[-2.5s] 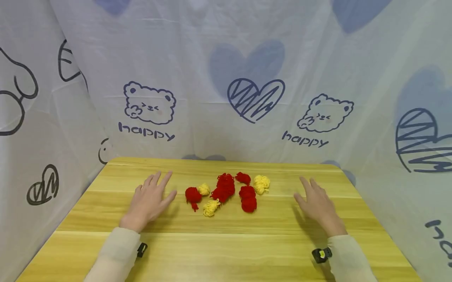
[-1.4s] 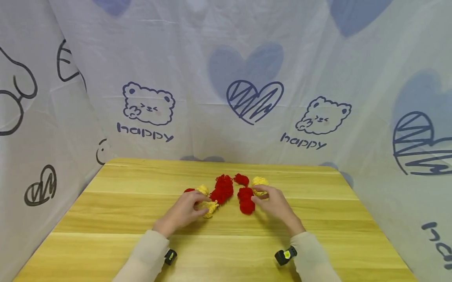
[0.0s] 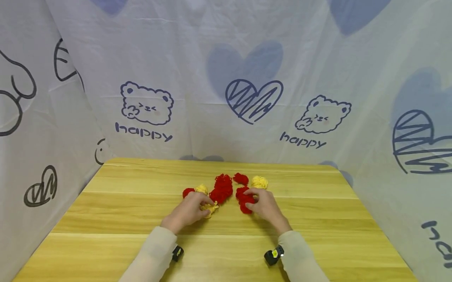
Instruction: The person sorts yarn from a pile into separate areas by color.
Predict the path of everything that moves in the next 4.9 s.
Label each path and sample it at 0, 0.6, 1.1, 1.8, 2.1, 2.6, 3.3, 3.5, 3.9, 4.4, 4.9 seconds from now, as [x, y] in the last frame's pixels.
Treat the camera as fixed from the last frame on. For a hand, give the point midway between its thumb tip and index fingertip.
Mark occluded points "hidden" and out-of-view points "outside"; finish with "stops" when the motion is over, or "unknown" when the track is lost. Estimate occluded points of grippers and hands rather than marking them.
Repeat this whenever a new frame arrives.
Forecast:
red yarn bundle: [245, 201] [246, 200] [250, 196] [273, 191] [280, 191] [288, 192] [290, 197] stops
right hand: [242, 196] [244, 196] [249, 192] [272, 188] [279, 188] [286, 190] [288, 194] stops

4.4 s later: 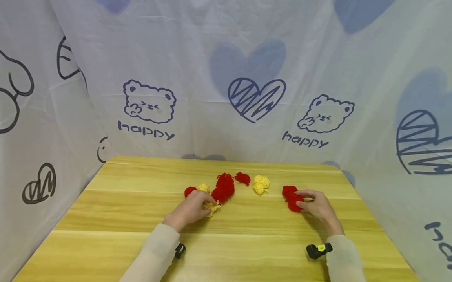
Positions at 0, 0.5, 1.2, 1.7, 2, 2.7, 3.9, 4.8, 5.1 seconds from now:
loose yellow yarn bundle: [212, 208] [212, 208] [211, 209] [207, 207] [202, 206] [186, 204] [157, 205] [153, 206] [152, 206]
left hand: [214, 205] [214, 204] [213, 204] [208, 203] [203, 203] [187, 199] [162, 200] [157, 201] [157, 202]

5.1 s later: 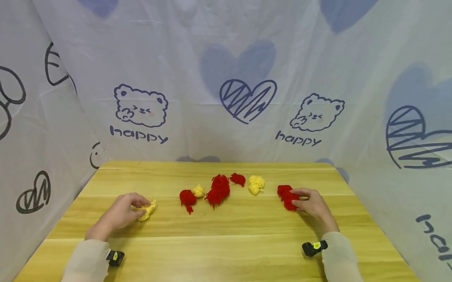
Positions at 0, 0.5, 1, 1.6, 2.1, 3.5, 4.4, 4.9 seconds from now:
left hand: [151, 206] [150, 207] [150, 207] [151, 207] [155, 200] [192, 189] [198, 189] [201, 189]

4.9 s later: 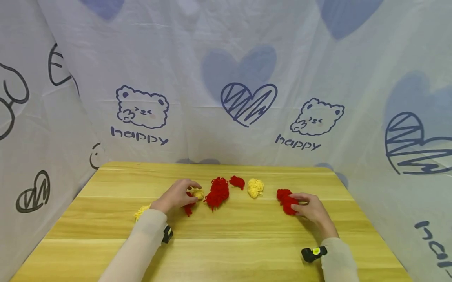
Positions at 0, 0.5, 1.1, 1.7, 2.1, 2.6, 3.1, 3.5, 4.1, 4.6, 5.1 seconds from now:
small yellow yarn ball: [198, 194] [198, 193] [199, 190] [193, 192] [188, 192] [178, 193] [161, 194] [145, 193] [133, 199] [126, 204] [127, 211]
left hand: [200, 191] [202, 191] [201, 188] [196, 189] [191, 190] [181, 190] [165, 192] [150, 192] [139, 197] [132, 202] [132, 209]

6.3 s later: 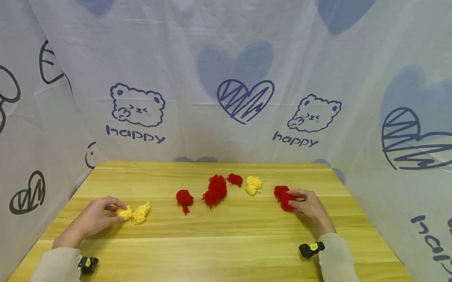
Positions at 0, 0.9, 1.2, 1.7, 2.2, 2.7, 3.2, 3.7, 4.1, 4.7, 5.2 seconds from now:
left hand: [129, 212] [130, 212] [131, 212] [146, 195] [185, 190] [214, 186] [231, 184] [245, 183] [250, 183] [252, 186] [250, 190]

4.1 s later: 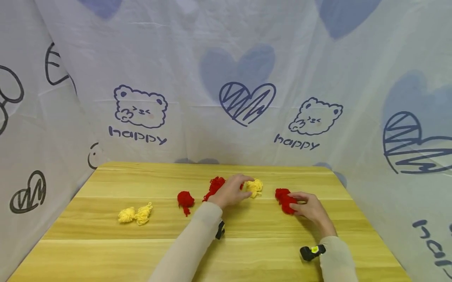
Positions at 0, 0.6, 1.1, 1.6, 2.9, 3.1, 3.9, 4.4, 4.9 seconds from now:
plump yellow yarn bundle: [255, 188] [255, 187] [255, 189] [254, 192] [254, 182] [252, 183] [243, 184] [233, 183] [221, 181]
left hand: [251, 185] [253, 188] [251, 192] [248, 193] [246, 182] [244, 182] [235, 183] [226, 183] [213, 182]

